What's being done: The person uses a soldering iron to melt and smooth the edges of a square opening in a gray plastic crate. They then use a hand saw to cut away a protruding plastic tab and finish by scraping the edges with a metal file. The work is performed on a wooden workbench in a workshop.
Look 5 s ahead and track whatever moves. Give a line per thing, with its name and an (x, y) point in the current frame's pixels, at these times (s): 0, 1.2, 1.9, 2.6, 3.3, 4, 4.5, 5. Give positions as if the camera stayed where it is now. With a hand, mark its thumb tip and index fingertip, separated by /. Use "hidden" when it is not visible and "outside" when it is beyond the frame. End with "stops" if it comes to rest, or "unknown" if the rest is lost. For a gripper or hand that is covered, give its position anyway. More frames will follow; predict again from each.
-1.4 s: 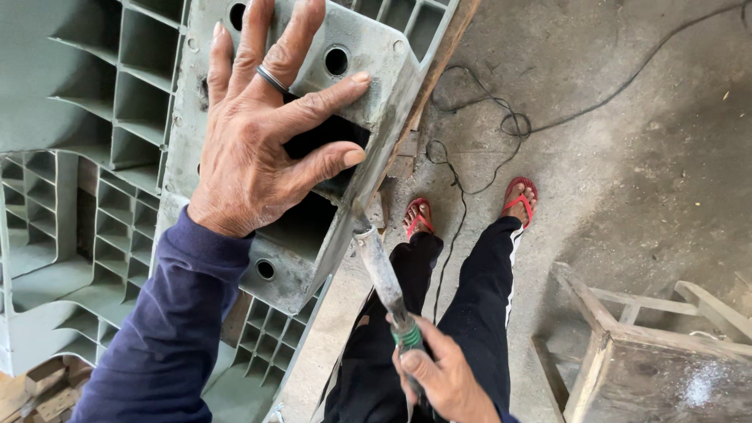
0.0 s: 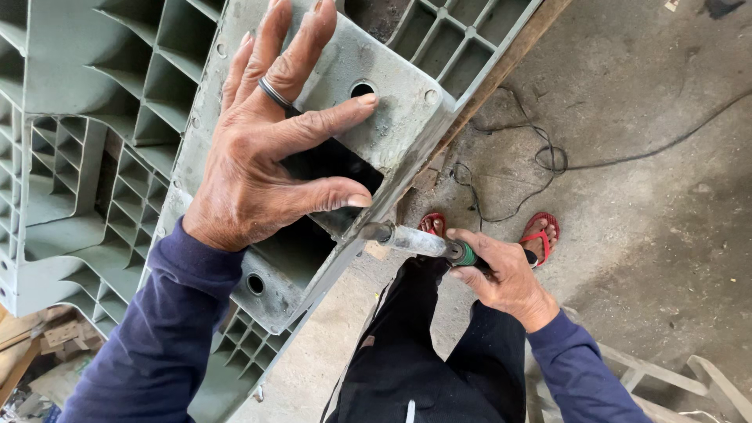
soldering iron with green and black handle: (441, 247) (519, 313) (500, 343) (568, 257) hidden hidden hidden hidden
left hand: (366, 214)/(373, 111) (285, 92)/(252, 35) (284, 88)/(258, 31) (270, 81)/(247, 21) (271, 63)/outside outside unknown
right hand: (441, 270)/(445, 224) outside/(533, 376) outside outside/(606, 355) unknown

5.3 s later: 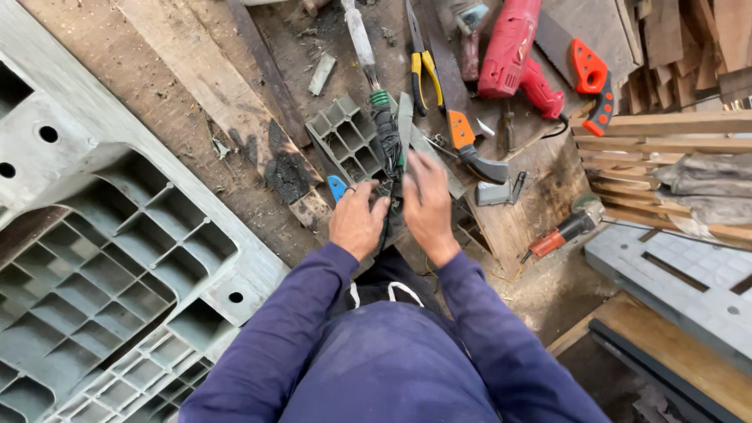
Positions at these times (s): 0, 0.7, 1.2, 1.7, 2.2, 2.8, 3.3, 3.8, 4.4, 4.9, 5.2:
small metal knife: (484, 126) (484, 126) (485, 127) (491, 118) (394, 241) (305, 360) (319, 371) (368, 344) (485, 312) (463, 291) (442, 303)
left hand: (387, 193)/(376, 175) (385, 196)/(370, 201) (402, 207)/(382, 193) (401, 216)/(394, 206) (318, 246)/(337, 224) outside outside (358, 367)/(360, 362) (540, 284)/(533, 269) (482, 300)/(482, 278) (435, 337)/(436, 315)
right hand: (402, 162)/(406, 131) (404, 188)/(407, 184) (487, 116)/(488, 94) (513, 146)/(519, 142) (389, 318)/(389, 300) outside outside (370, 402)/(370, 387) (521, 323)/(514, 312) (491, 333)/(490, 309) (459, 370)/(457, 345)

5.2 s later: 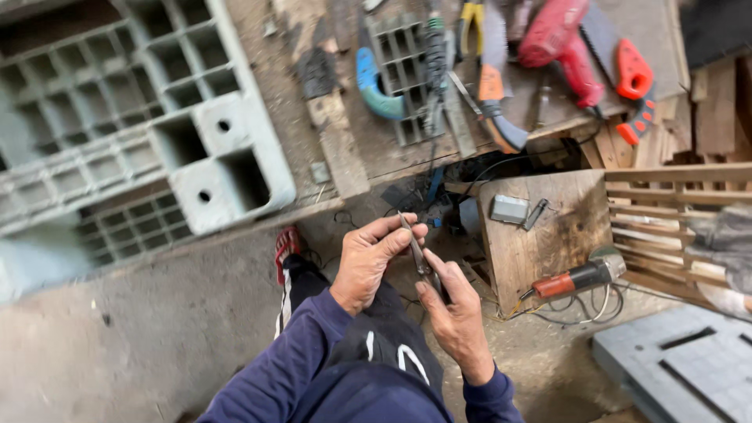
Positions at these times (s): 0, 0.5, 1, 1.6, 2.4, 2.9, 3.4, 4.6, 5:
small metal knife: (423, 267) (272, 327) (60, 386) outside outside (4, 353) (17, 320) outside outside
left hand: (405, 232)/(413, 216) (230, 315)/(238, 298) (10, 370)/(23, 352) outside outside outside outside outside outside
right hand: (419, 287)/(425, 254) (291, 342)/(272, 314) (76, 390)/(73, 358) outside outside outside/(6, 338) (16, 315)/(20, 314) (5, 309)/(11, 312) (7, 311)/(11, 314)

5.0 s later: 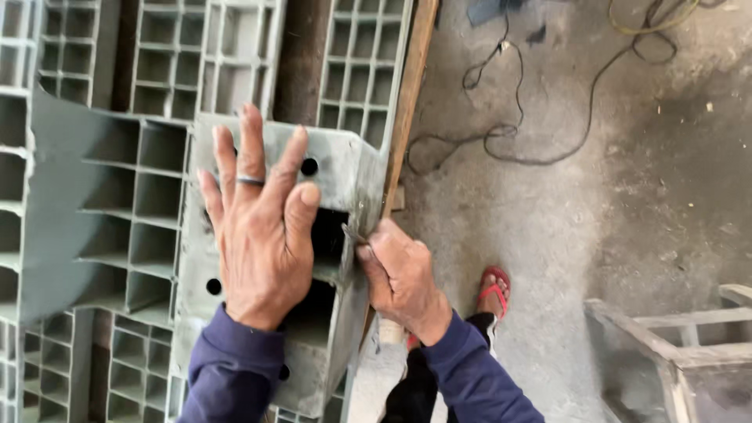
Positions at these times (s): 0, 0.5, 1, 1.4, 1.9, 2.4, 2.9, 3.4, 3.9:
small metal knife: (362, 241) (383, 213) (372, 277) (371, 287) (380, 225) (364, 299) (373, 260) (366, 275) (367, 262)
right hand: (371, 222)/(378, 230) (384, 232)/(387, 239) (373, 256)/(374, 255) (367, 256)/(373, 262) (374, 249)/(374, 252) (363, 272)/(371, 280) (369, 267)/(374, 273) (362, 272)/(366, 276) (361, 262)/(367, 268)

